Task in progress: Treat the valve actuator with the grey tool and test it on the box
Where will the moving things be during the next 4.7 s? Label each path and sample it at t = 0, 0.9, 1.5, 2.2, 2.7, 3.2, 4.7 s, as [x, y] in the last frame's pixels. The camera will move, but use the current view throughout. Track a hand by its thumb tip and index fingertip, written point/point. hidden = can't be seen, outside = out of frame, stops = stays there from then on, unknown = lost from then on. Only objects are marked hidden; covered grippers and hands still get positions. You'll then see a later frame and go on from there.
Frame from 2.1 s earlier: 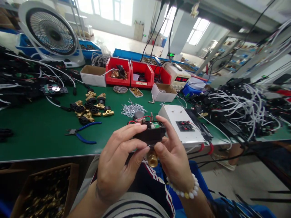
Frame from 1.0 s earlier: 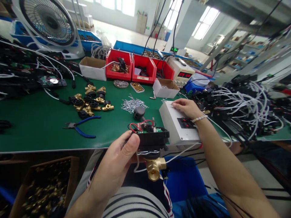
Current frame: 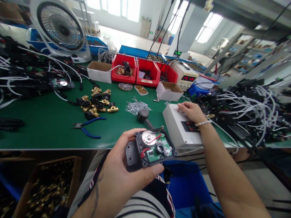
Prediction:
black valve actuator with brass valve: [150, 149] [148, 139] [146, 137] [145, 136] [143, 136] [141, 137] [138, 136]
left hand: [168, 160]/[147, 132] [139, 132]/[145, 132] [137, 130]/[145, 127] [131, 132]/[140, 126] unknown

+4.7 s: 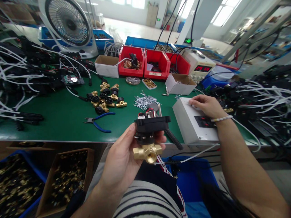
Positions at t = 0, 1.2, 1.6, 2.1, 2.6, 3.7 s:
black valve actuator with brass valve: [151, 131] [150, 131] [128, 134] [134, 139] [136, 140] [161, 137]
left hand: [136, 126]/[152, 123] [133, 126]/[150, 123] [136, 134]/[149, 126] [135, 130]/[160, 127] [136, 132]/[159, 127] [162, 133]/[160, 122]
right hand: [187, 101]/[190, 103] [186, 101]/[190, 103] [186, 103]/[188, 103] [188, 99]/[189, 101] [190, 101]/[190, 102] [174, 180]/[184, 137]

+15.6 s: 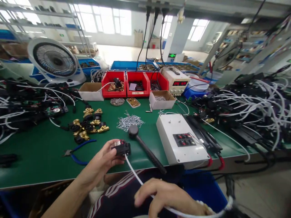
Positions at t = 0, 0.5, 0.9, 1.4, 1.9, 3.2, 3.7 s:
black actuator with white cable: [121, 149] [119, 144] [111, 144] [108, 144] [108, 144] [109, 145] [111, 141]
white test cable with black connector: hidden hidden hidden hidden [226, 181] [225, 175] [175, 175]
left hand: [115, 145]/[121, 141] [114, 146]/[117, 139] [143, 194]/[150, 186] [145, 173]/[151, 164] [140, 174]/[149, 174] [150, 187]/[155, 179] [144, 152]/[144, 143]

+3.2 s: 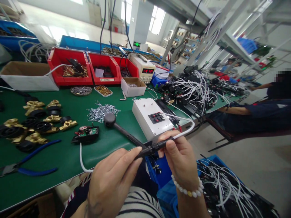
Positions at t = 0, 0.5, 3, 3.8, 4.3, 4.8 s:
black actuator with white cable: [86, 134] [86, 136] [94, 132] [75, 146] [95, 154] [97, 156]
white test cable with black connector: [186, 132] [154, 147] stops
left hand: [139, 157]/[143, 150] [126, 136]/[125, 129] [100, 134]/[96, 123] [102, 161]/[68, 121] [111, 173]/[91, 135] [113, 181]/[91, 133]
right hand: [167, 139]/[162, 139] [174, 130]/[169, 134] unknown

